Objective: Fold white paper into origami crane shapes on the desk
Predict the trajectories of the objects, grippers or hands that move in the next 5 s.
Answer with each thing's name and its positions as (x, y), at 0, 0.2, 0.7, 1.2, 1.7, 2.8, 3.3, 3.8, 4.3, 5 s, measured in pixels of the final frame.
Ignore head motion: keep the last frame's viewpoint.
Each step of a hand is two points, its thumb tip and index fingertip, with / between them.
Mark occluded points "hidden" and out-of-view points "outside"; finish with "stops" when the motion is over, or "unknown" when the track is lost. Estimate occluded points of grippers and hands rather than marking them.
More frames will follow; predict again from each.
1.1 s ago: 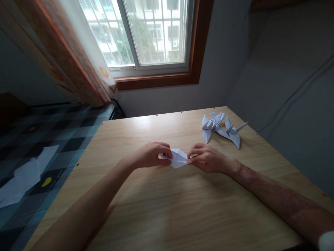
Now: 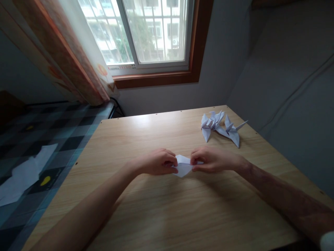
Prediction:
white paper being folded: (183, 165) (183, 167) (183, 168) (180, 157) (180, 157) (176, 151) (177, 149) (178, 148) (179, 146) (180, 147)
left hand: (177, 172)/(174, 171) (177, 174)/(172, 173) (176, 175)/(168, 171) (174, 162)/(167, 163) (173, 162)/(166, 162) (172, 152)/(174, 152) (173, 153)/(175, 151) (175, 158)/(178, 151) (174, 158)/(181, 154) (175, 165)/(187, 156)
right hand: (194, 170)/(194, 169) (198, 172)/(197, 170) (203, 173)/(202, 172) (200, 155)/(200, 159) (202, 158)/(203, 160) (184, 172)/(177, 148) (187, 164)/(177, 154) (185, 164)/(177, 148) (188, 157)/(180, 150) (189, 150)/(184, 148)

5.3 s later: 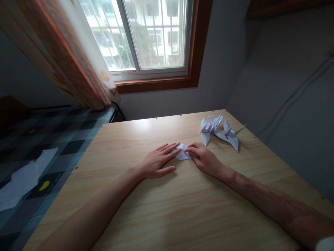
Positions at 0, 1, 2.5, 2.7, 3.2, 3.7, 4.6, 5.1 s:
left hand: (175, 170)/(183, 150) (176, 173)/(184, 158) (174, 179)/(181, 160) (174, 177)/(180, 159) (174, 178)/(179, 161) stops
right hand: (191, 154)/(183, 153) (196, 157)/(187, 156) (196, 157)/(185, 152) (190, 171)/(177, 155) (190, 161)/(183, 145) (196, 157)/(187, 155) (198, 154)/(193, 156) (201, 152)/(192, 148)

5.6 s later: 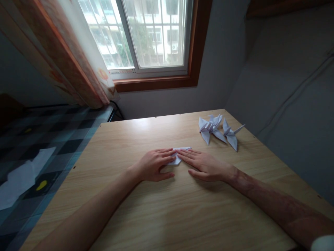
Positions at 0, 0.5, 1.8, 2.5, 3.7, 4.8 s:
white paper being folded: (177, 155) (177, 156) (182, 158) (180, 167) (178, 162) (179, 160)
left hand: (173, 177)/(178, 160) (175, 171)/(175, 161) (182, 152)/(181, 152) (181, 158)/(174, 164) (175, 161)/(181, 160) (172, 168)/(178, 160)
right hand: (190, 173)/(177, 155) (189, 162)/(180, 148) (185, 152)/(183, 151) (186, 157)/(181, 144) (187, 157)/(179, 144) (185, 157)/(186, 155)

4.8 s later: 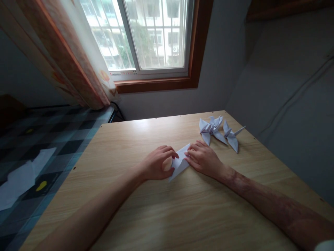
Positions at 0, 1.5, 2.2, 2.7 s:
white paper being folded: (180, 161) (177, 161) (173, 153) (172, 152)
left hand: (172, 169)/(178, 161) (178, 174)/(173, 173) (171, 164)/(171, 163) (171, 162)/(168, 159)
right hand: (185, 158)/(186, 157) (189, 161)/(180, 157) (190, 159)/(184, 155) (186, 171)/(177, 162)

